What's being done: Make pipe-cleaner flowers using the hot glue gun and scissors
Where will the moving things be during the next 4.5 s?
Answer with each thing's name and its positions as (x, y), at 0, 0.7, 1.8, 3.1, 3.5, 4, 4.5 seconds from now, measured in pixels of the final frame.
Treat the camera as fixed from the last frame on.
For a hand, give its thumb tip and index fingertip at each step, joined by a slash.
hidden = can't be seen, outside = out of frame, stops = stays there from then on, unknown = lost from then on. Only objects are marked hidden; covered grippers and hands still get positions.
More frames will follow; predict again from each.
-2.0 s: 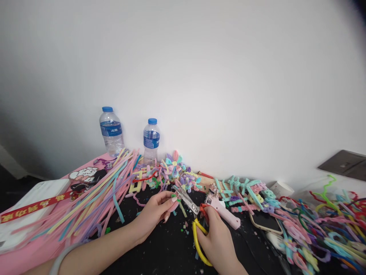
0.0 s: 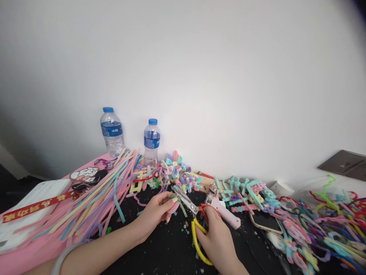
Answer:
scissors with red and yellow handles: (196, 212) (198, 211) (202, 208) (181, 218) (171, 235) stops
pink and green pipe-cleaner flower bud: (174, 202) (175, 199) (176, 196) (198, 259) (191, 230) (183, 207) (188, 222)
left hand: (177, 197)/(178, 202) (178, 196)/(177, 202) (179, 195)/(178, 199) (186, 256)/(194, 249) (181, 230)/(189, 228) (182, 210)/(184, 209) (186, 225)/(188, 225)
right hand: (201, 224)/(200, 213) (201, 222)/(201, 212) (205, 220)/(205, 212) (198, 227)/(192, 212) (191, 232)/(181, 222) (196, 231)/(192, 218) (194, 224)/(192, 232)

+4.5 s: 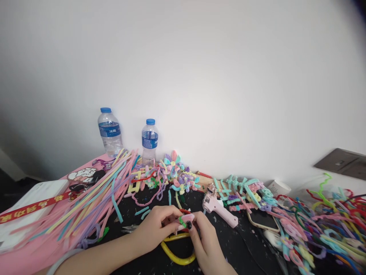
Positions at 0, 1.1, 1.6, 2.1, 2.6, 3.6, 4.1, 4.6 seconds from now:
pink and green pipe-cleaner flower bud: (185, 221) (181, 216) (184, 226) (182, 225) (179, 222) (188, 222) (186, 217) (186, 202)
left hand: (183, 224)/(186, 224) (185, 218)/(180, 226) (185, 221)/(179, 237) (186, 244)/(178, 238) (186, 229)/(180, 249) (186, 233)/(178, 248) (186, 225)/(179, 239) (184, 201)/(179, 217)
right hand: (192, 223)/(189, 230) (191, 230)/(188, 233) (187, 234)/(185, 227) (189, 235)/(185, 241) (192, 230)/(186, 218) (194, 219)/(188, 218) (197, 218)/(190, 218) (207, 214)/(198, 215)

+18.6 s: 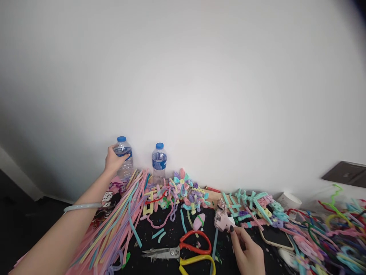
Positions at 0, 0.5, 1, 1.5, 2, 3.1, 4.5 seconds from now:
short teal pipe-cleaner piece: (183, 221) (183, 221) (183, 224) (185, 208) (202, 218) (208, 233) hidden
left hand: (130, 154)/(117, 147) (125, 156)/(107, 147) (178, 226)/(191, 225) (188, 209)/(188, 209) (203, 209)/(202, 214) (215, 239)/(203, 244) outside
right hand: (231, 232)/(230, 234) (232, 231)/(232, 238) (233, 231)/(232, 238) (229, 233)/(228, 243) (211, 228)/(210, 238) (214, 229)/(216, 245) (210, 225)/(204, 219)

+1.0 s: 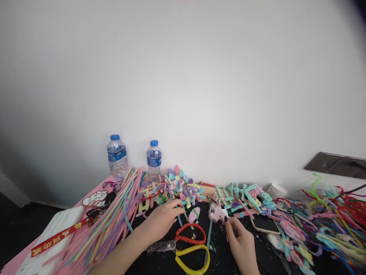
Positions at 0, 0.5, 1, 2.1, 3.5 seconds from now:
short teal pipe-cleaner piece: (179, 218) (180, 202) (197, 211) (203, 225) hidden
left hand: (174, 219)/(186, 217) (183, 201)/(183, 202) (198, 201)/(197, 206) (209, 228)/(197, 234) outside
right hand: (225, 221)/(225, 228) (222, 223)/(221, 232) (206, 219)/(204, 228) (208, 219)/(210, 234) (204, 216)/(199, 212)

